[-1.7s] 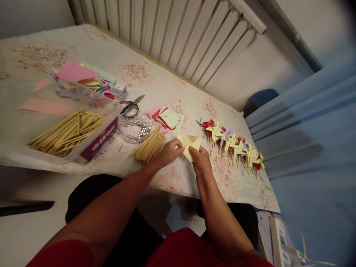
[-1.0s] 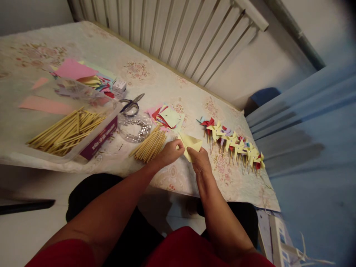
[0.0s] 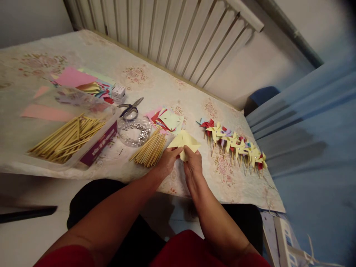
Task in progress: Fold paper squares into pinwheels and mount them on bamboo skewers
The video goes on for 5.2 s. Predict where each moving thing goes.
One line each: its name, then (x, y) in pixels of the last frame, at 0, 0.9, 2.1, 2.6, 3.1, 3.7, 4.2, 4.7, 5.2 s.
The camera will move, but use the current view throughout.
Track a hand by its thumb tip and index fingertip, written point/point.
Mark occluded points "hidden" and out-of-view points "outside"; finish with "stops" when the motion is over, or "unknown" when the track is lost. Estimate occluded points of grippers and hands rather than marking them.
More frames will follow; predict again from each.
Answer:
right hand: (186, 146)/(187, 142) (185, 147)/(185, 143) (187, 157)/(185, 154) (185, 152)/(185, 155) (186, 151)/(186, 155) (186, 154)/(185, 152) (181, 154)/(179, 156) stops

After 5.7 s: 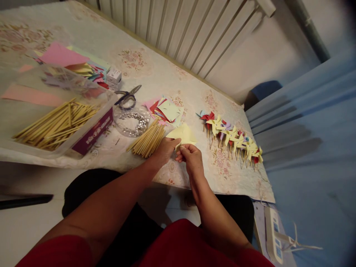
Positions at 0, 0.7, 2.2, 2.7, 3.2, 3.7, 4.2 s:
right hand: (181, 147)/(180, 149) (181, 147)/(182, 148) (180, 153)/(179, 151) (180, 152)/(179, 153) (185, 153)/(181, 154) stops

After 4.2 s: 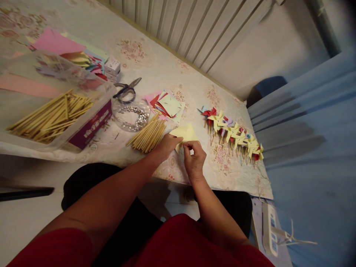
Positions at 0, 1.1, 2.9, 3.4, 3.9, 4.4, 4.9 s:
right hand: (187, 146)/(184, 148) (196, 143)/(191, 141) unknown

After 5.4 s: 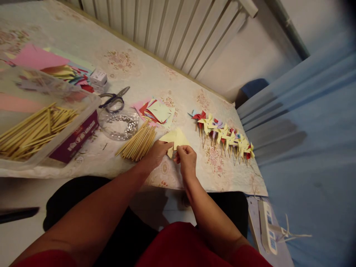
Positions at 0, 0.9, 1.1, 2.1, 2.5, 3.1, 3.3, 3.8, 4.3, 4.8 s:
pale yellow paper pinwheel: (175, 139) (176, 140) (176, 141) (178, 144) (180, 150) (181, 152) (181, 151) (181, 153) (186, 143) (177, 143)
left hand: (176, 145)/(175, 148) (176, 145)/(175, 148) (176, 145)/(175, 148) (178, 147)/(179, 147) (179, 153)/(181, 151) (177, 155)/(179, 154) (177, 155)/(177, 154) (178, 156)/(178, 156) (175, 140)/(181, 143) (178, 145)/(178, 146)
right hand: (179, 147)/(179, 150) (177, 145)/(179, 151) (178, 145)/(180, 151) (194, 144)/(195, 145) (180, 151)/(179, 149) (179, 153)/(179, 148) (179, 153)/(178, 148) (179, 154)/(178, 149) (186, 144)/(187, 138) (178, 144)/(177, 139)

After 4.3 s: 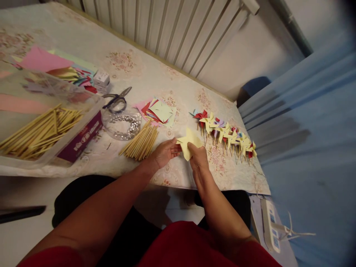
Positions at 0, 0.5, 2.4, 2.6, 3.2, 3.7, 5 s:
pale yellow paper pinwheel: (189, 142) (179, 142) (177, 142) (178, 141) (178, 141) (179, 141) (184, 147)
left hand: (178, 139)/(183, 142) (180, 144)/(181, 146) (177, 145)/(176, 149) (179, 144)/(177, 150) (179, 144)/(177, 150) (180, 145)/(180, 148) (182, 150)/(184, 149)
right hand: (188, 143)/(189, 137) (180, 143)/(179, 138) (180, 146)/(179, 151) (179, 146)/(179, 151) (179, 145)/(180, 151) (180, 145)/(180, 151) (195, 145)/(194, 147)

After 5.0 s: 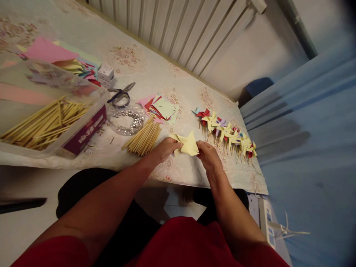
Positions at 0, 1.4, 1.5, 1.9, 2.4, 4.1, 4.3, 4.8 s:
pale yellow paper pinwheel: (186, 144) (190, 140) (188, 140) (182, 139) stops
left hand: (185, 146)/(187, 146) (185, 141)/(188, 142) (186, 144)/(188, 143) (183, 142)/(182, 143) (182, 141)/(182, 142) (180, 142)/(179, 144) stops
right hand: (198, 142)/(196, 145) (191, 142)/(192, 138) (189, 141)/(191, 138) (182, 141)/(184, 138) (182, 141)/(183, 138) (184, 144)/(183, 147) stops

